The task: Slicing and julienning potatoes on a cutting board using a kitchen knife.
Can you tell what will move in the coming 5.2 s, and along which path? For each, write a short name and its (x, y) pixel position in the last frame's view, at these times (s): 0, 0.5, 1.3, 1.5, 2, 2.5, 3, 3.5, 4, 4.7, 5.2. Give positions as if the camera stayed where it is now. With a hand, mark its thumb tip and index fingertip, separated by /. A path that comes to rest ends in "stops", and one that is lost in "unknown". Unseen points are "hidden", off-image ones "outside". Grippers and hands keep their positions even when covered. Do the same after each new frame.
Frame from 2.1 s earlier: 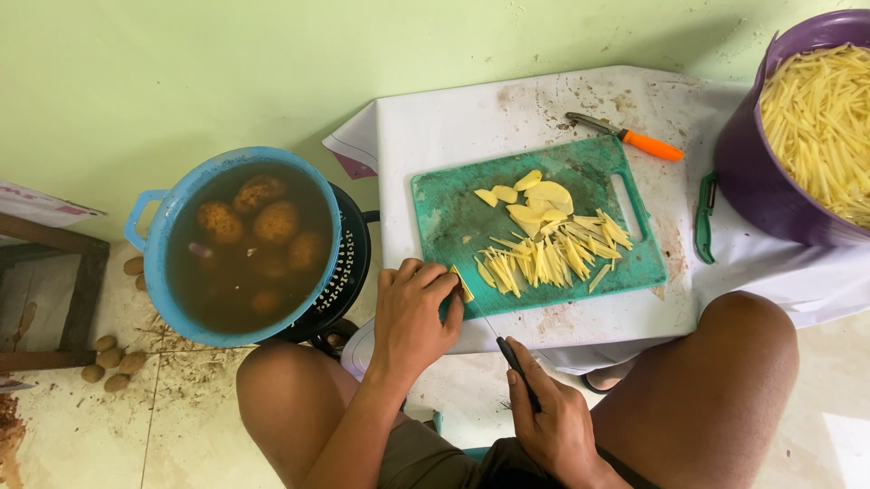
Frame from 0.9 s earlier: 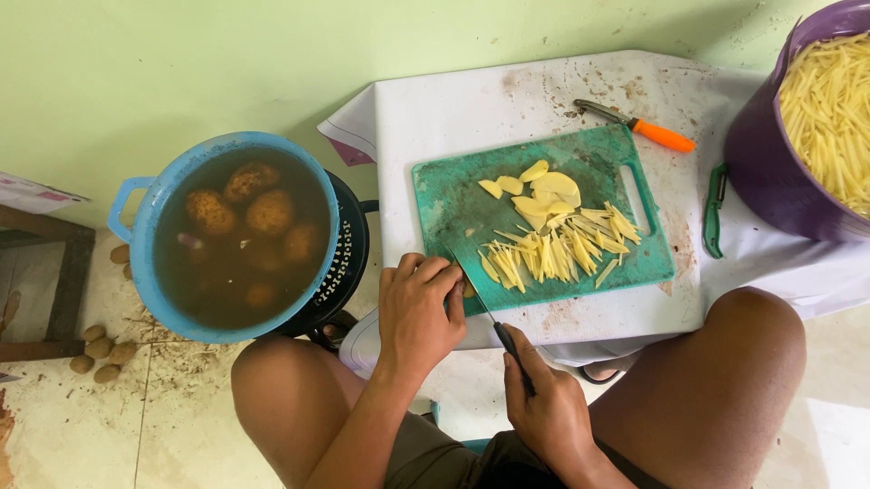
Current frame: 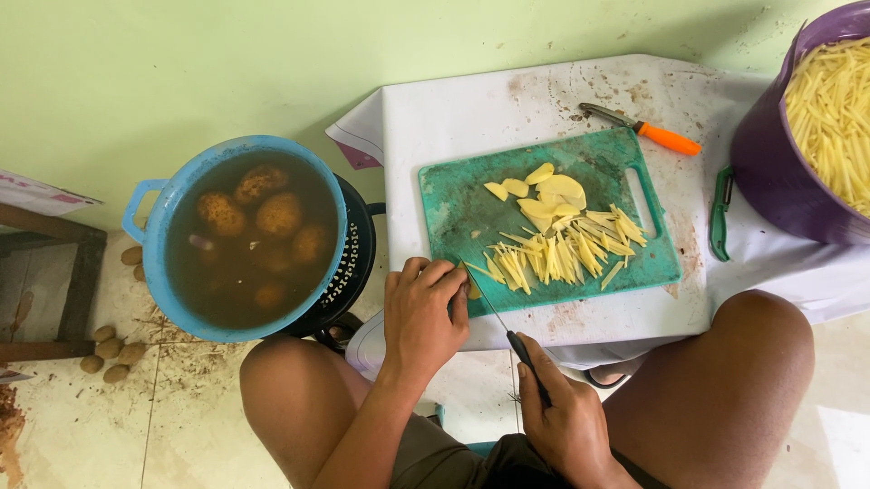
black-handled kitchen knife: (508, 333) (506, 333) (500, 328) (507, 338) (498, 323) (501, 337) (547, 332) (500, 335) (496, 327) (507, 331) (499, 334)
right hand: (524, 374)/(524, 335) (521, 376)/(523, 336) (511, 368)/(513, 327) (520, 382)/(523, 342) (510, 361)/(509, 323) (514, 377)/(516, 337) (560, 376)/(561, 343) (512, 376)/(515, 335) (506, 366)/(509, 327) (516, 371)/(520, 336) (510, 376)/(512, 337)

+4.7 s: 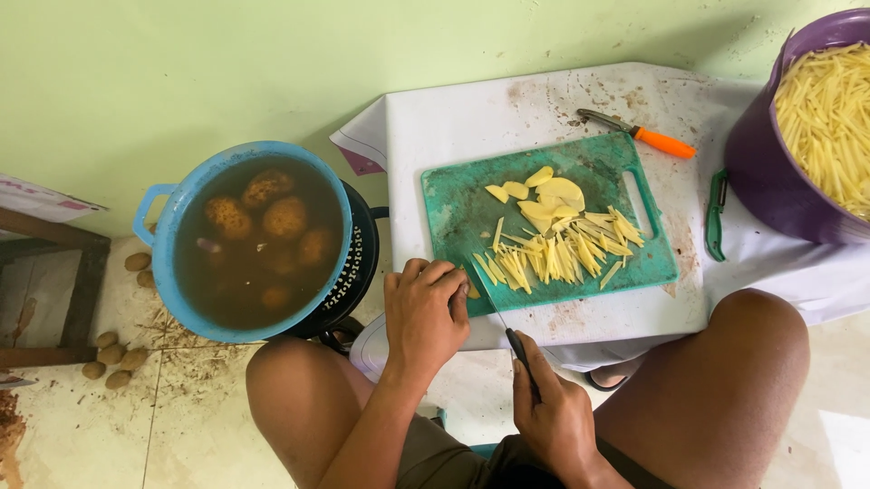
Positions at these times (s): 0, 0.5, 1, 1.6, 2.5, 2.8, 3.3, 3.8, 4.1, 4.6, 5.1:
black-handled kitchen knife: (508, 330) (502, 333) (496, 325) (504, 322) (493, 321) (511, 329) (502, 338) (497, 329) (515, 335) (498, 329) (498, 330)
right hand: (518, 369)/(521, 334) (512, 374)/(514, 335) (506, 364)/(508, 327) (514, 361)/(517, 326) (503, 361)/(506, 322) (520, 370)/(523, 335) (513, 379)/(517, 340) (509, 369)/(508, 334) (527, 377)/(529, 342) (510, 368)/(512, 331) (510, 370)/(511, 333)

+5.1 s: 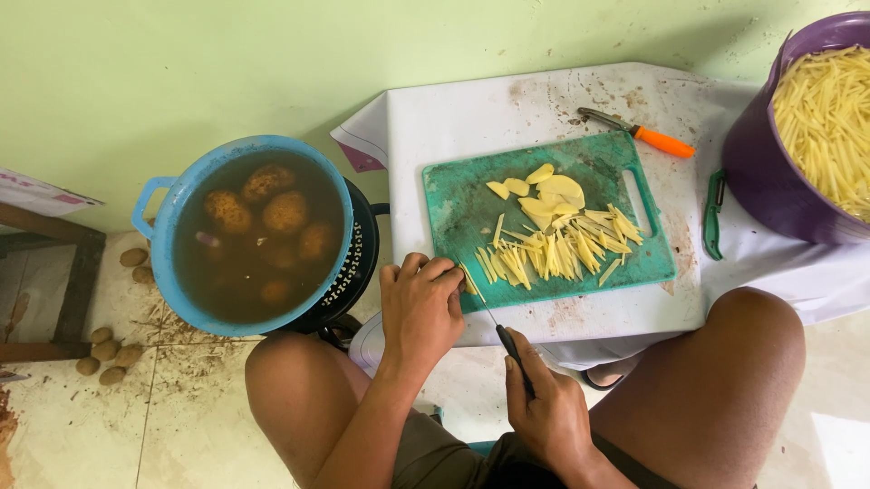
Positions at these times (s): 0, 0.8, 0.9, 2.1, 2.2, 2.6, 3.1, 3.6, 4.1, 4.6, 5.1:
black-handled kitchen knife: (498, 326) (499, 332) (507, 342) (492, 324) (492, 325) (491, 325) (504, 339) (498, 330) (493, 326) (509, 336) (494, 329)
right hand: (510, 366)/(511, 329) (510, 374)/(513, 336) (520, 382)/(523, 344) (500, 352)/(502, 326) (502, 357)/(504, 326) (513, 360)/(510, 359) (514, 368)/(524, 371) (504, 356)/(516, 363) (515, 362)/(511, 358) (507, 362)/(526, 365) (512, 362)/(513, 360)

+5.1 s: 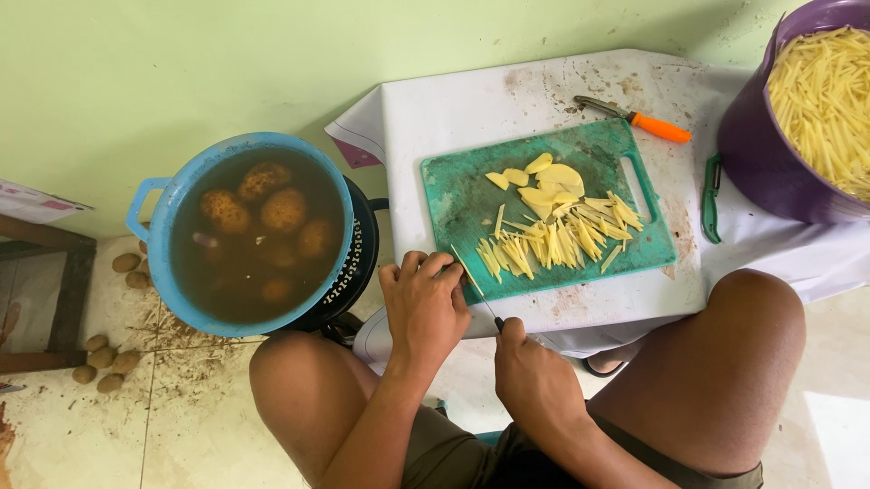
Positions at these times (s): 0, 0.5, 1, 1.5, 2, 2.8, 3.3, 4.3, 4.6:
black-handled kitchen knife: (498, 321) (514, 332) (502, 329) (530, 348) (546, 287) (560, 290) (566, 290) (578, 284) (526, 325)
small wedge-shaped potato slice: (498, 179) (498, 179) (498, 179) (498, 179) (498, 179) (498, 179) (498, 179) (494, 178) (491, 203)
left hand: (450, 286)/(460, 274) (453, 284)/(462, 276) (450, 285)/(458, 275) (454, 281)/(460, 279) (507, 290)/(505, 266) (568, 310)/(540, 245) (560, 275)/(540, 235) (486, 188)/(495, 192) (459, 214)/(463, 218)
right hand: (517, 352)/(518, 350) (517, 361)/(534, 361) (513, 356)/(523, 358) (536, 378)/(552, 377) (558, 307)/(565, 277) (573, 309)/(574, 282) (576, 312)/(580, 286) (595, 309)/(578, 297) (546, 346)/(536, 325)

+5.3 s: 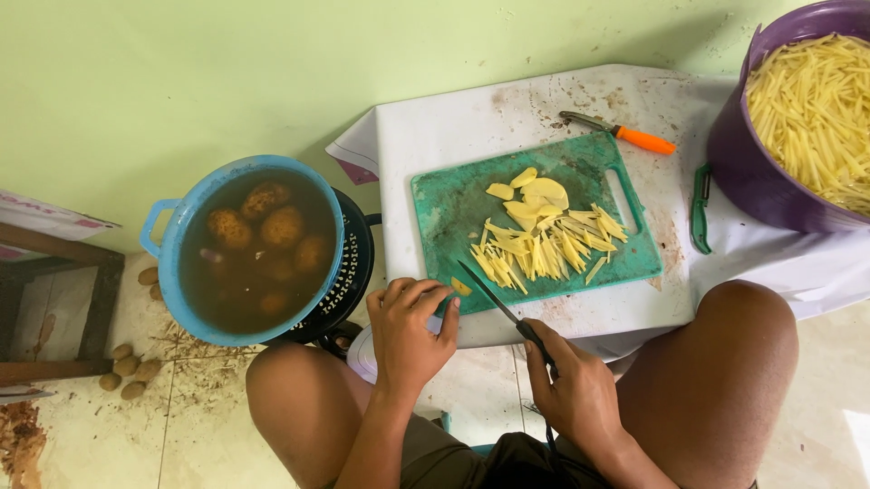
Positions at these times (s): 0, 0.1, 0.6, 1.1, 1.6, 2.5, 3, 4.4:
black-handled kitchen knife: (518, 323) (515, 322) (504, 335) (501, 337) (514, 331) (500, 332) (510, 334) (501, 335)
right hand: (531, 349)/(528, 322) (527, 347)/(524, 323) (516, 364)/(512, 332) (513, 366)/(510, 329) (524, 359)/(521, 330) (510, 361)/(507, 327) (520, 363)/(517, 332) (512, 361)/(507, 330)

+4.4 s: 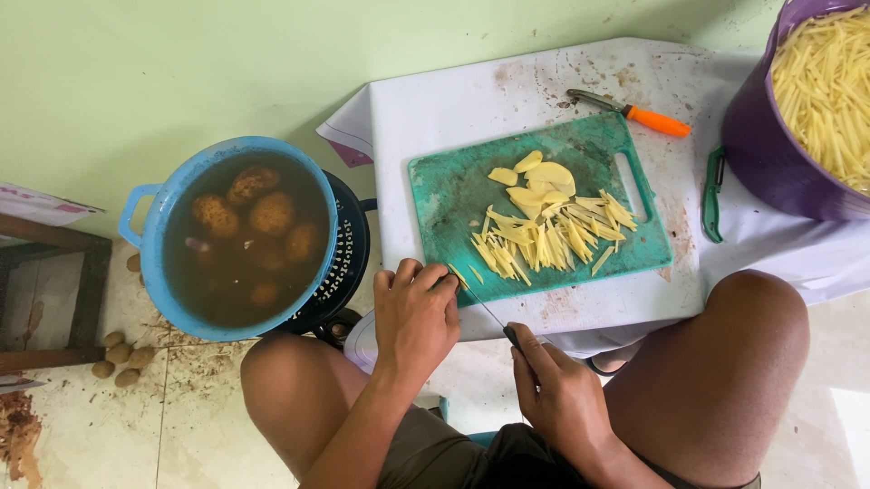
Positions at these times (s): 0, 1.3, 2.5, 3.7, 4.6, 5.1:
black-handled kitchen knife: (506, 329) (502, 324) (524, 326) (517, 332) (617, 284) (611, 286)
left hand: (448, 292)/(454, 285) (445, 293)/(454, 285) (450, 285)/(455, 283) (436, 271)/(440, 237) (517, 183)/(525, 162) (502, 169)/(508, 178)
right hand: (517, 355)/(512, 323) (512, 350)/(509, 318) (539, 346)/(536, 317) (532, 357)/(528, 330) (626, 313)/(617, 292) (618, 317)/(613, 295)

